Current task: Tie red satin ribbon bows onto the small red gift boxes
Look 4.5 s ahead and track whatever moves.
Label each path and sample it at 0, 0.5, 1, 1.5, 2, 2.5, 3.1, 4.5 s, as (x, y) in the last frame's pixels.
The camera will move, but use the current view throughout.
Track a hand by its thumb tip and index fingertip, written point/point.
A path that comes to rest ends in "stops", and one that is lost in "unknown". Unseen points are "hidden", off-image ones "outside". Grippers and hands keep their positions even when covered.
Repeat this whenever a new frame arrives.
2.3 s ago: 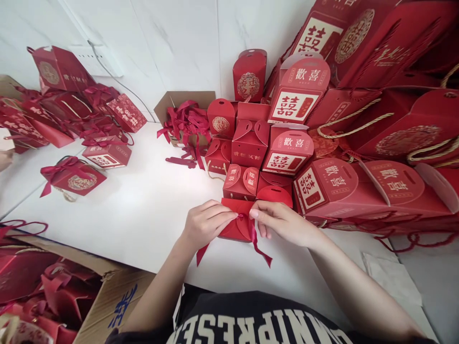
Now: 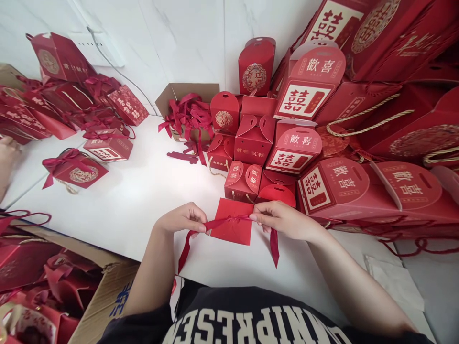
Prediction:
left hand: (207, 230)/(204, 234) (220, 228)/(222, 233) (235, 216)/(233, 221) (236, 222)/(230, 218) (236, 220)/(235, 218) (235, 216)/(222, 213) (232, 209)/(224, 213) (226, 219)/(232, 225)
right hand: (250, 216)/(263, 226) (245, 216)/(260, 224) (247, 214)/(258, 224) (252, 222)/(248, 225) (235, 219)/(229, 217) (235, 209)/(234, 211) (238, 217)/(235, 219) (241, 214)/(231, 211)

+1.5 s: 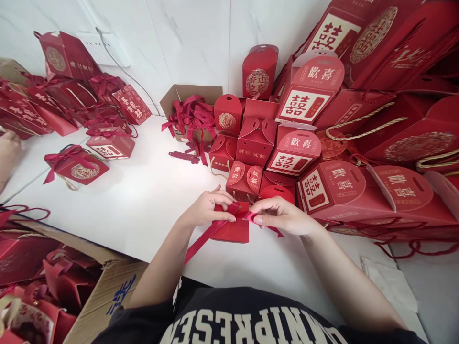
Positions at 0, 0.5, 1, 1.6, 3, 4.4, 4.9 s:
red satin ribbon: (233, 213) (224, 216) (225, 213) (228, 214) (234, 215) stops
left hand: (237, 221)/(231, 216) (237, 219)/(236, 217) (236, 214)/(223, 211) (233, 207)/(225, 212) (227, 217)/(233, 223) (226, 215)/(229, 221) (224, 218)/(221, 217)
right hand: (254, 220)/(249, 223) (237, 217)/(230, 216) (237, 208)/(235, 209) (239, 215)/(237, 217) (242, 212)/(232, 210) (237, 216)/(233, 210) (237, 213)/(234, 209)

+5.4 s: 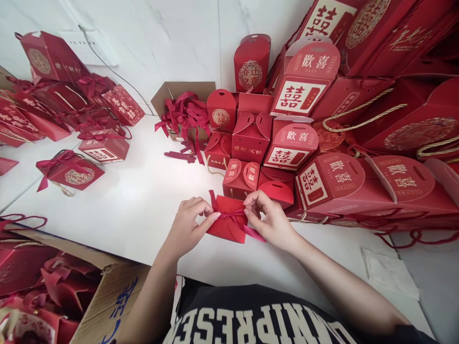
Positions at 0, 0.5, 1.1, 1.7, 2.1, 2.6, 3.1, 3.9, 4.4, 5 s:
left hand: (216, 213)/(209, 221) (210, 214)/(223, 212) (223, 225)/(222, 211) (207, 221)/(224, 226) (213, 217)/(227, 216) (222, 207)/(220, 217) (223, 200)/(218, 218) (223, 201)/(213, 216) stops
right hand: (247, 212)/(248, 208) (248, 210)/(246, 205) (242, 205)/(237, 206) (246, 216)/(246, 213) (245, 213)/(250, 219) (243, 211)/(251, 220) (242, 211)/(251, 221) (248, 217)/(258, 222) (244, 218)/(257, 230) (260, 246)/(262, 244)

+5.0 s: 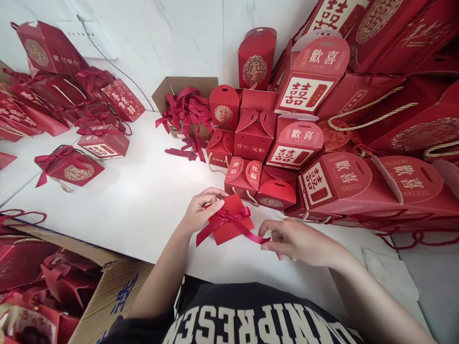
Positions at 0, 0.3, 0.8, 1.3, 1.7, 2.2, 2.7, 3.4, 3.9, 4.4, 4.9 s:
small plain red gift box: (230, 219) (232, 221) (226, 214) (224, 213) (223, 215) (226, 218) (219, 215) (225, 216) (223, 222) (220, 220) (222, 217)
red satin ribbon: (229, 217) (231, 219) (224, 212) (223, 211) (221, 214) (228, 218) (218, 216) (224, 214) (218, 222) (223, 221) (220, 215)
left hand: (224, 201)/(213, 215) (223, 203)/(212, 216) (220, 203)/(210, 216) (218, 201)/(209, 214) (217, 200)/(210, 214) (228, 216)/(214, 215) (228, 223)/(211, 216) (219, 207)/(209, 215) (217, 199)/(212, 215) (222, 217)/(205, 221) (222, 209)/(204, 214)
right hand: (262, 244)/(263, 243) (245, 210)/(246, 213) (243, 218)/(256, 226) (241, 226)/(250, 224) (245, 215)/(257, 229) (266, 217)/(260, 220) (239, 216)/(249, 225) (242, 217)/(249, 224) (241, 220)/(240, 219) (223, 261)/(211, 254) (230, 284)/(217, 289)

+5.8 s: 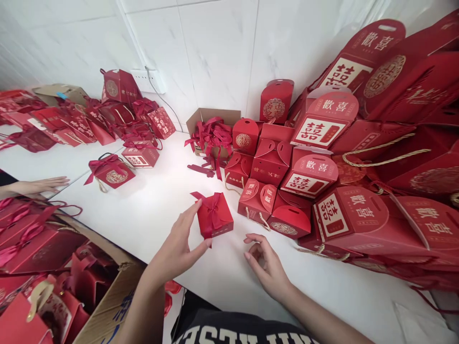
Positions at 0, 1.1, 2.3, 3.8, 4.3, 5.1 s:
small plain red gift box: (214, 216) (153, 161) (158, 159) stops
red satin ribbon: (210, 205) (146, 155) (150, 151) stops
red satin ribbon: hidden hidden (218, 167) (314, 189) (342, 240) (287, 237)
left hand: (208, 238)/(203, 202) (177, 186)/(157, 170) (222, 157)/(222, 157) (252, 186)/(254, 187) (254, 242)/(252, 247) (247, 197)/(257, 197)
right hand: (249, 253)/(247, 239) (246, 250)/(243, 238) (297, 212)/(288, 205) (406, 184)/(397, 179) unknown

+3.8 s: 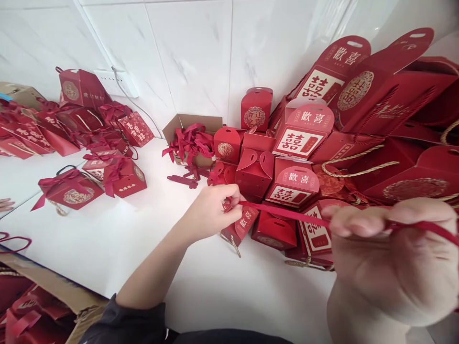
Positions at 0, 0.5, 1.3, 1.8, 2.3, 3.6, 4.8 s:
red satin ribbon: (301, 217) (333, 275) (275, 262) (274, 261) (272, 259) (272, 259) (261, 246)
left hand: (236, 208)/(238, 208) (240, 281)/(239, 287) (232, 216)/(243, 214) (236, 219)/(246, 213) (240, 219)/(238, 223) (238, 214)/(239, 223) (244, 200)/(243, 198)

